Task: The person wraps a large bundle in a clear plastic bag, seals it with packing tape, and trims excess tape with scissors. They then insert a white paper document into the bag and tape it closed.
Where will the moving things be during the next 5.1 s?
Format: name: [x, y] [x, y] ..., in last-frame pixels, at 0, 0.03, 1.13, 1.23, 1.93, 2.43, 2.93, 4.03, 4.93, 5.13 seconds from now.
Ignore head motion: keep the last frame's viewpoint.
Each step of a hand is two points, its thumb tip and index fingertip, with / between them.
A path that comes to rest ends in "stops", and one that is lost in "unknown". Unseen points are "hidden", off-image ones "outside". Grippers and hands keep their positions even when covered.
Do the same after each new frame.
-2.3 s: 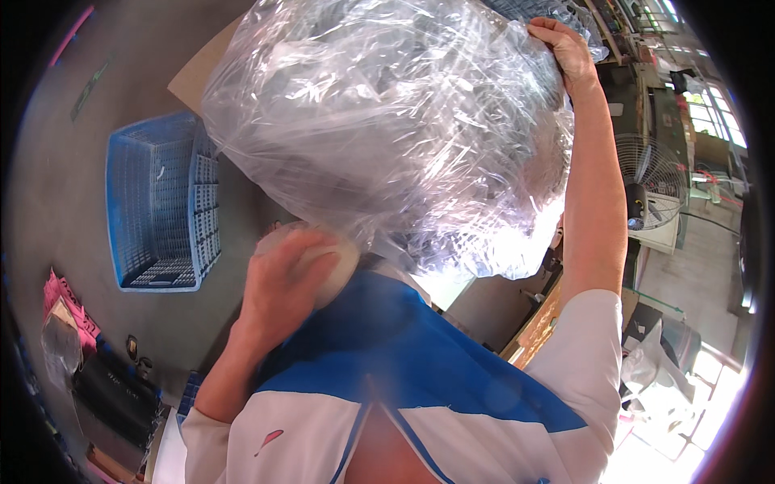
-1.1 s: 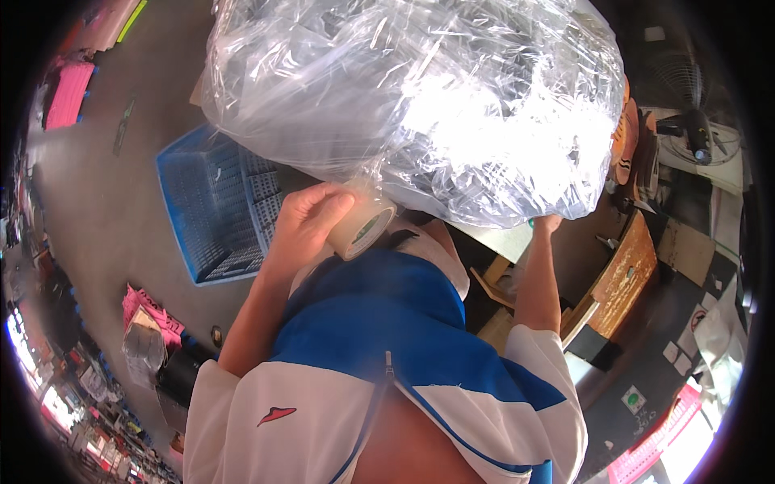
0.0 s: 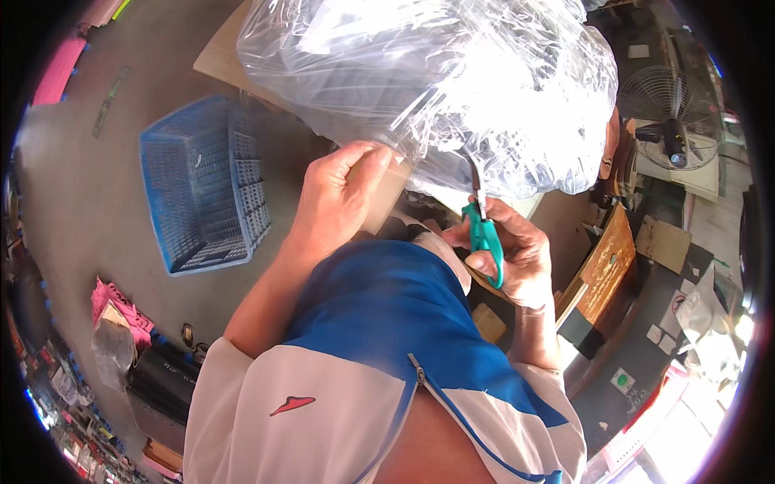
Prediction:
large bundle in clear plastic bag: [436, 79] [436, 79] [436, 79] [436, 79] [436, 79] [436, 79] [436, 79] [417, 33] [438, 47] [438, 47]
roll of clear packing tape: [383, 196] [378, 195] [363, 177] [360, 176] [330, 199] [449, 104] [401, 187] [191, 78] outside hidden
green-handled scissors: [481, 220] [476, 220] [470, 233] [467, 225] [503, 187] [577, 211] [532, 218] hidden hidden hidden
left hand: [386, 155]/[391, 157] [386, 156]/[391, 157] [380, 161]/[389, 168] [381, 163]/[390, 167] [346, 199]/[355, 202] [466, 162]/[470, 166] [383, 194]/[386, 198] [200, 104]/[210, 100] [208, 3]/outside outside
right hand: [476, 271]/[479, 201] [461, 265]/[464, 200] [459, 259]/[451, 202] [452, 251]/[444, 196] [486, 210]/[475, 144] [597, 214]/[558, 169] [541, 216]/[538, 216] outside outside outside

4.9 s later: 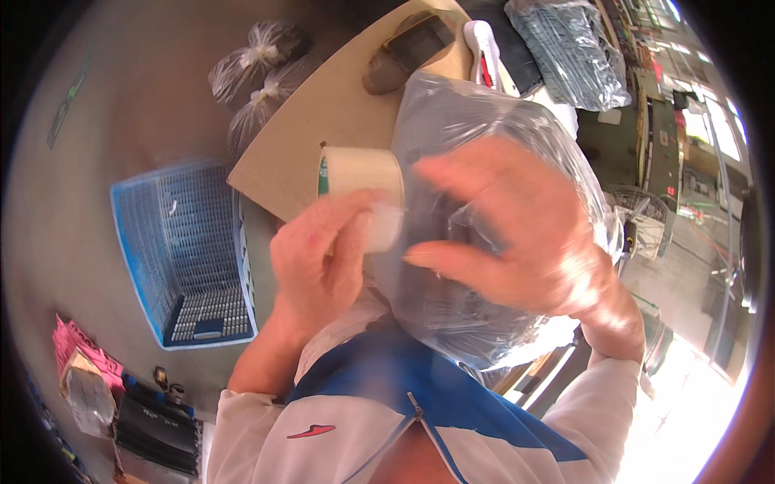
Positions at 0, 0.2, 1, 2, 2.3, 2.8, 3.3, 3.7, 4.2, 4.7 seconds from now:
large bundle in clear plastic bag: [496, 218] [496, 218] [496, 218] [496, 218] [496, 218] [496, 218] [496, 218] [489, 231] [465, 219] [439, 263]
roll of clear packing tape: [360, 188] [448, 250] [558, 374] [573, 382] [581, 379] [548, 320] [572, 338] [572, 338] hidden hidden
left hand: [358, 214]/[373, 197] [408, 257]/[424, 223] [502, 388]/[544, 356] [544, 385]/[564, 373] [539, 367]/[560, 355] [552, 325]/[546, 262] [300, 140]/[308, 138] [339, 127]/[339, 126] [377, 141]/[376, 135] [381, 135]/[381, 130]
right hand: [445, 245]/[441, 174] [445, 262]/[437, 247] [524, 394]/[539, 386] [548, 387]/[556, 383] [541, 357]/[545, 350] [521, 293]/[523, 289] [549, 291]/[541, 283] [573, 295]/[561, 266] [557, 249]/[537, 232] [566, 260]/[547, 241]

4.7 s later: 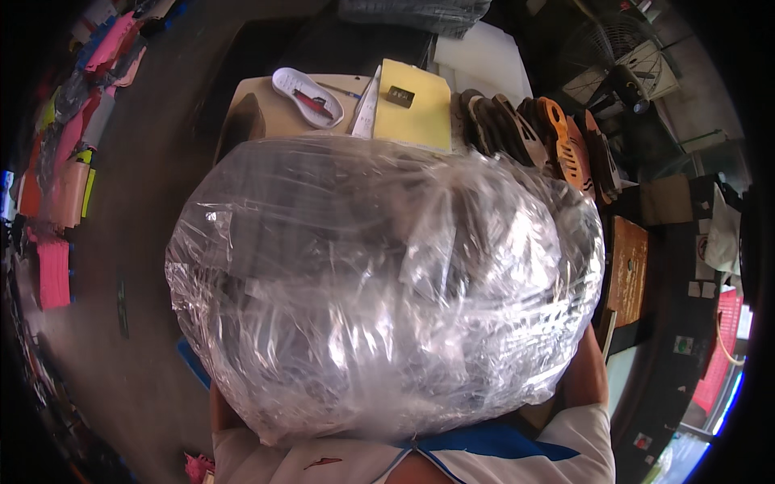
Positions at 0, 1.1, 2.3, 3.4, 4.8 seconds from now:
large bundle in clear plastic bag: [385, 284] [345, 235] [391, 230] [347, 289] [357, 261]
left hand: [213, 242]/[235, 230] [179, 265]/[200, 249] [173, 246]/[200, 217] [232, 440]/[212, 441] [186, 463]/[197, 451]
right hand: [553, 172]/[523, 170] [597, 239]/[554, 211] [582, 230]/[565, 219] [269, 471]/[275, 468] [454, 83]/[455, 85]

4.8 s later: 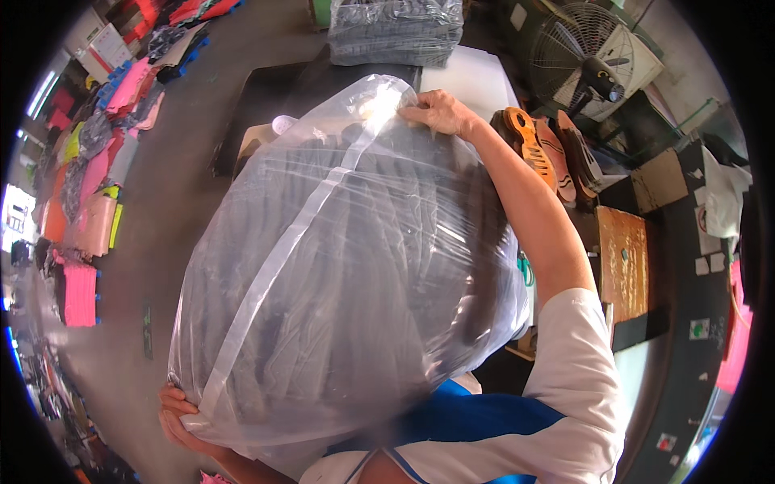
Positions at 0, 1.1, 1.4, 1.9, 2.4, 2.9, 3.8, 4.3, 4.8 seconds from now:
large bundle in clear plastic bag: [345, 272] [336, 292] [330, 299] [322, 289] [317, 283] [333, 277] stops
roll of clear packing tape: hidden [554, 227] [554, 227] [554, 227] [551, 232] [586, 283] outside outside outside
left hand: [176, 414]/[189, 410] [145, 410]/[171, 426] [143, 411]/[169, 418] [131, 403]/[143, 391] [123, 417]/[133, 405] [194, 457]/[197, 410] [242, 468]/[226, 437] [233, 454]/[229, 425] [237, 450]/[232, 418]
right hand: [399, 111]/[408, 112] [423, 221]/[397, 195] [421, 178]/[406, 161] [541, 242]/[551, 231] [540, 244]/[543, 246] [618, 285]/[599, 266] [271, 472]/[246, 465] [264, 467]/[251, 467] [244, 456]/[231, 456]

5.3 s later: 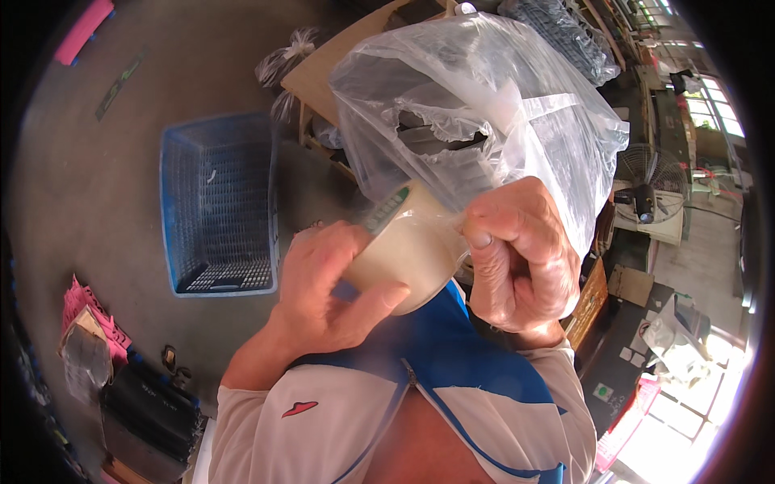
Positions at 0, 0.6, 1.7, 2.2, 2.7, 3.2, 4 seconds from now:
roll of clear packing tape: [402, 247] [391, 254] [429, 201] [383, 179] [372, 192] [349, 203] [218, 173]
left hand: [403, 289]/[384, 247] [389, 283]/[374, 218] [311, 242]/[323, 180] [342, 213]/[336, 205] [362, 187]/[353, 167] [339, 147]/[335, 139] [227, 115]/[220, 102]
right hand: [464, 225]/[474, 217] [523, 162]/[545, 156] [521, 64]/[521, 53] [493, 59]/[492, 48] [482, 57]/[478, 48] [450, 107]/[463, 82] [566, 268]/[565, 258]

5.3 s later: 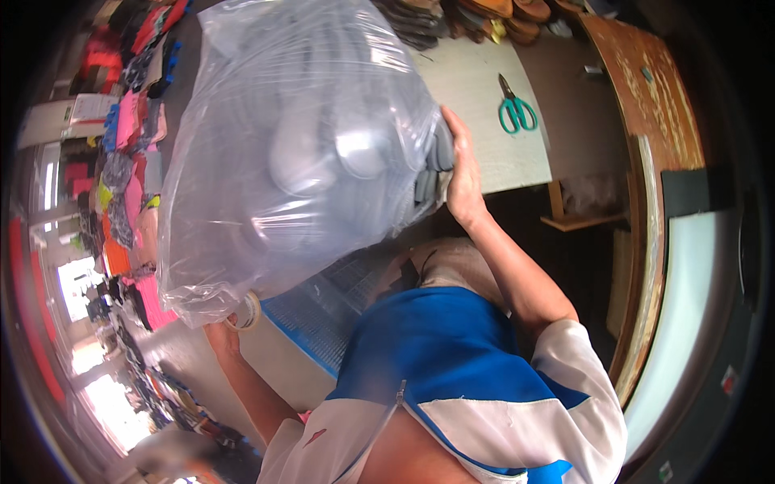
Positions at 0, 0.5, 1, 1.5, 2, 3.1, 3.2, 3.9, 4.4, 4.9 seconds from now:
roll of clear packing tape: [243, 311] [254, 314] [250, 316] [260, 310] [258, 313] [266, 318] [265, 320] [330, 314] [362, 276] [361, 272]
green-handled scissors: [512, 104] [512, 104] [510, 101] [563, 89] [290, 324] [265, 311] [272, 313] [544, 163] [539, 122] [554, 111]
left hand: [216, 303]/[211, 296] [224, 301]/[219, 295] [223, 308]/[217, 301] [231, 304]/[234, 297] [236, 305]/[243, 300] [251, 310]/[254, 303] [252, 314]/[255, 308] [331, 310]/[332, 308] [351, 261]/[351, 266] [335, 252]/[340, 258]
right hand: [460, 136]/[441, 110] [516, 109]/[525, 101] [512, 113]/[528, 110] [562, 99]/[548, 94] [316, 358]/[293, 314] [283, 336]/[273, 307] [290, 343]/[277, 313] [527, 168]/[531, 180] [530, 136]/[547, 131] [426, 94]/[418, 74]

